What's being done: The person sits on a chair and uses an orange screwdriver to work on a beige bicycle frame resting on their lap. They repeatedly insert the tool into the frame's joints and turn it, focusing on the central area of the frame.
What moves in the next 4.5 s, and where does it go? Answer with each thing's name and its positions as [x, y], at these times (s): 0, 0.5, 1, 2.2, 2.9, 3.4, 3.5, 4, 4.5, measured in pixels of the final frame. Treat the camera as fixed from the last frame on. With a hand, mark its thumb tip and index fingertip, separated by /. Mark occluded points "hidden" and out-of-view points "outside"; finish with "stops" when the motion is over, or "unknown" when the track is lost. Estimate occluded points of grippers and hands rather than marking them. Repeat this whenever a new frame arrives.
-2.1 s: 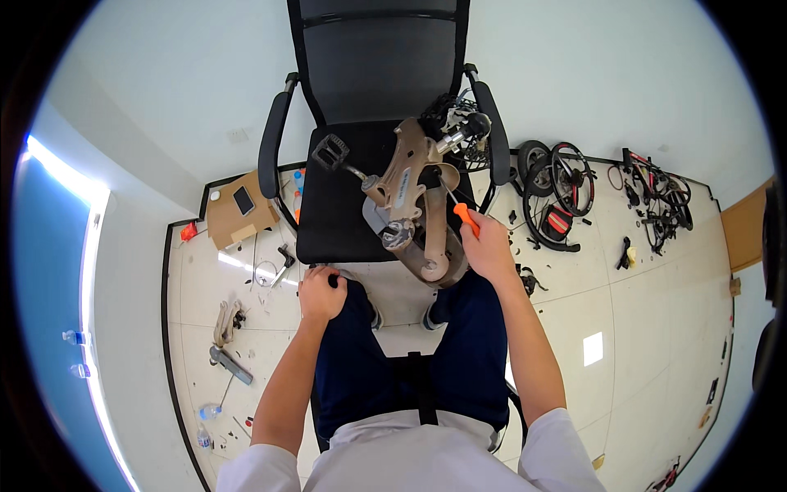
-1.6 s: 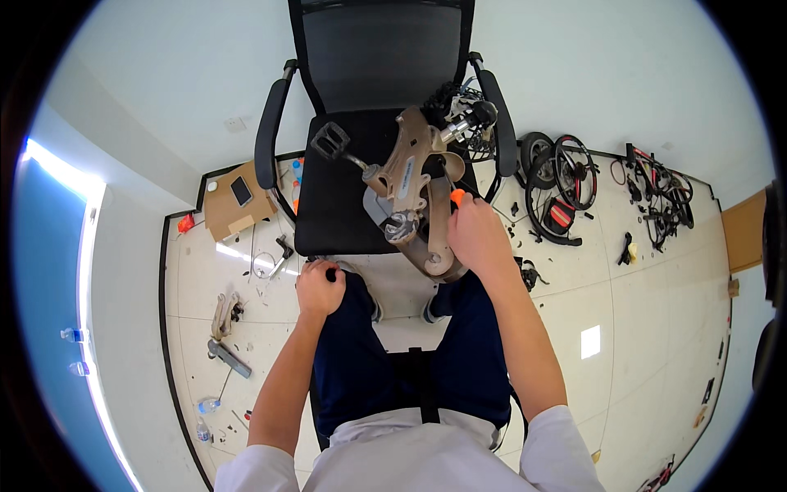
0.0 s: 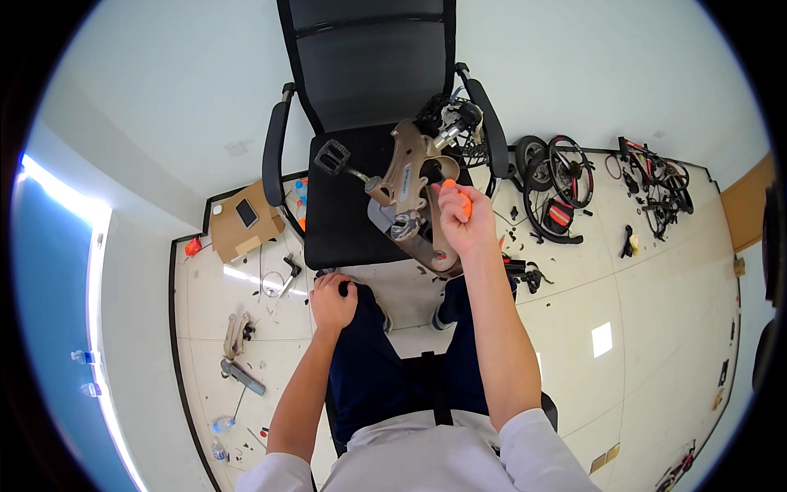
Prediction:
orange-handled screwdriver: [451, 188] [446, 204] [436, 204] [445, 207] [438, 202] [444, 206] [447, 203] [454, 197] [463, 202]
left hand: [350, 284]/[347, 281] [348, 284]/[346, 281] [410, 269]/[401, 257] [446, 225]/[455, 233] [423, 226]/[451, 227] [464, 236]/[446, 222] [467, 238]/[447, 209] [403, 321]/[399, 298] [390, 332]/[390, 324]
right hand: [457, 184]/[449, 184] [452, 201]/[442, 203] [436, 204]/[430, 204] [437, 198]/[452, 185] [443, 206]/[442, 204] [446, 219]/[453, 203] [444, 222]/[453, 200] [454, 214]/[466, 209] [468, 223]/[476, 212]

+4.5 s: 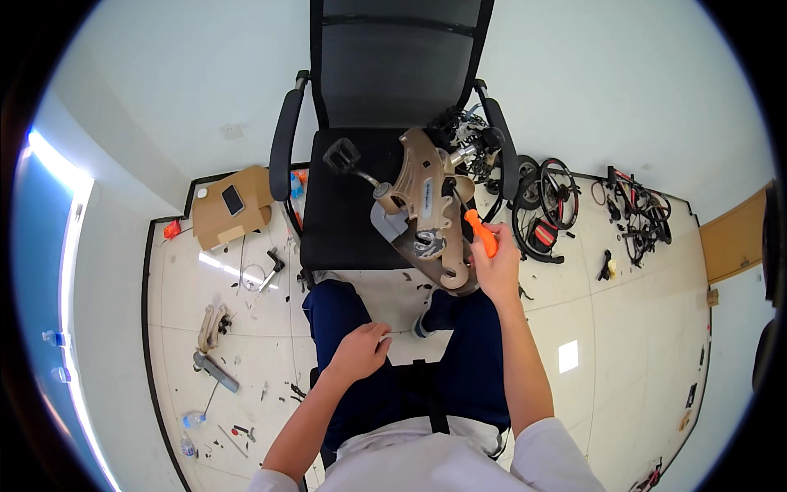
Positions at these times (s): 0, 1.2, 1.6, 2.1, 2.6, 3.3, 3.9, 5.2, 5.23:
orange-handled screwdriver: [473, 219] [472, 220] [468, 220] [479, 212] [470, 212] [467, 216] [464, 214] [415, 233] [415, 234]
right hand: [477, 239]/[485, 230] [472, 243]/[483, 231] [467, 243]/[477, 226] [499, 219]/[493, 224] [476, 225]/[484, 216] [465, 238]/[477, 214] [463, 223]/[463, 215] [409, 247]/[422, 234] [409, 247]/[422, 233]

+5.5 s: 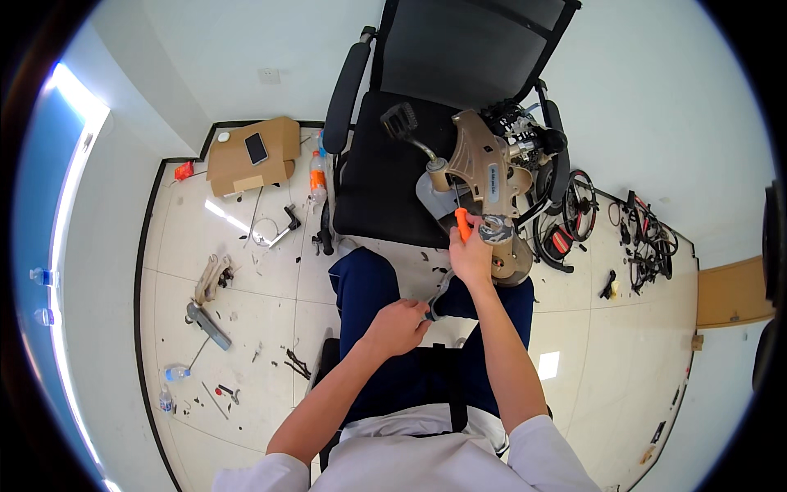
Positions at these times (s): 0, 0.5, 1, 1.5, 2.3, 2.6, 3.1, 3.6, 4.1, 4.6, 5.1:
orange-handled screwdriver: [461, 215] [475, 209] [466, 211] [474, 206] [460, 211] [464, 206] [502, 219] [523, 215] [521, 213] [518, 211] [515, 209]
left hand: [427, 324]/[426, 312] [429, 324]/[428, 312] [428, 325]/[426, 315] [429, 325]/[427, 315] [430, 330]/[429, 320] [431, 331]/[430, 321] [426, 328]/[425, 318] [425, 327]/[424, 318] [426, 327]/[425, 318] [425, 328]/[423, 317] [419, 309]/[419, 302]
right hand: [455, 229]/[468, 218] [489, 214]/[484, 212] [461, 227]/[471, 209] [493, 209]/[488, 206] [453, 223]/[467, 207] [466, 209]/[465, 207] [501, 230]/[506, 215] [523, 227]/[528, 214] [521, 222]/[526, 210] [519, 224]/[522, 214] [512, 224]/[523, 214]

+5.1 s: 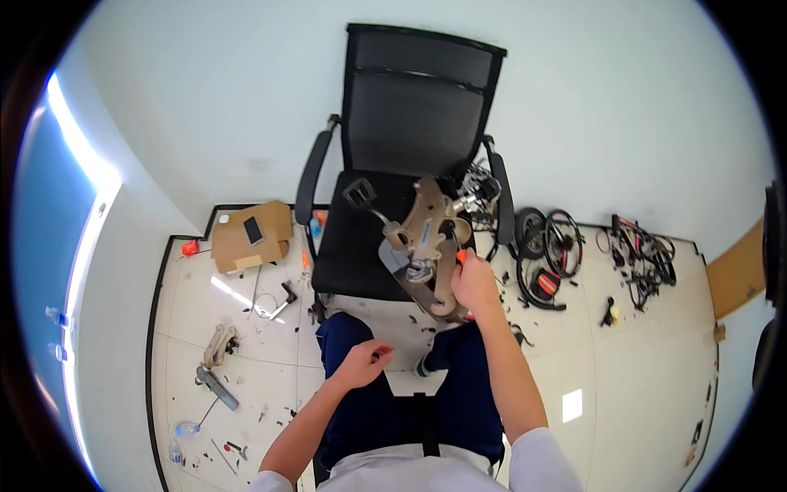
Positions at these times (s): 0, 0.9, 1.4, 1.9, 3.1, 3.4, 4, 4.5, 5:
orange-handled screwdriver: [461, 256] [456, 254] [468, 261] [466, 262] [472, 267] [470, 263] [428, 285] stops
left hand: [390, 357]/[391, 352] [349, 273]/[345, 284] [357, 291]/[355, 300] [351, 293]/[352, 305] [404, 378]/[397, 366] [400, 378]/[391, 366] [394, 372]/[385, 357] stops
right hand: [459, 269]/[470, 258] [451, 281]/[464, 253] [463, 274]/[473, 261] [466, 275]/[472, 253] [470, 278]/[478, 252] [465, 269]/[467, 257] [420, 298]/[430, 283] stops

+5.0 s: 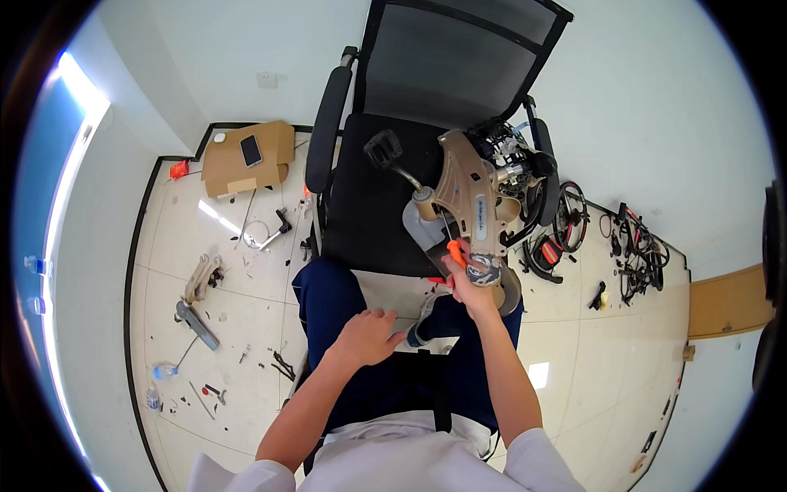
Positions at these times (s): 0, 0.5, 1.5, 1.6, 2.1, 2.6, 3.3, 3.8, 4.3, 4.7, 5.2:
right hand: [446, 260]/[456, 242] [449, 258]/[456, 243] [450, 261]/[459, 244] [450, 264]/[458, 246] [450, 264]/[458, 246] [467, 253]/[462, 243] [434, 260]/[452, 240] [456, 244]/[445, 241] [447, 246]/[435, 250] stops

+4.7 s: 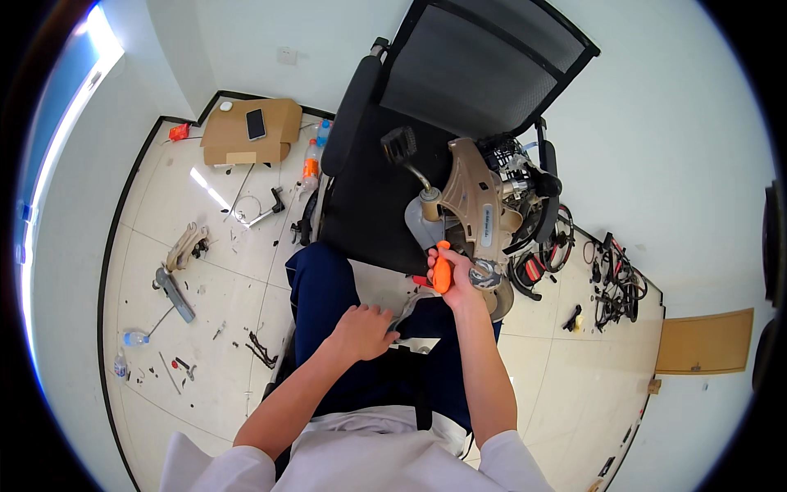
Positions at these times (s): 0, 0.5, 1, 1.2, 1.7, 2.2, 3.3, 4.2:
orange-handled screwdriver: [443, 250] [440, 249] [441, 247] [441, 250] [508, 263] [505, 261] stops
right hand: [442, 248]/[438, 247] [447, 249]/[434, 246] [452, 251]/[434, 241] [447, 253]/[431, 242] [505, 281]/[513, 266] [503, 278]/[512, 263] [497, 272]/[505, 261] [504, 269]/[505, 257]

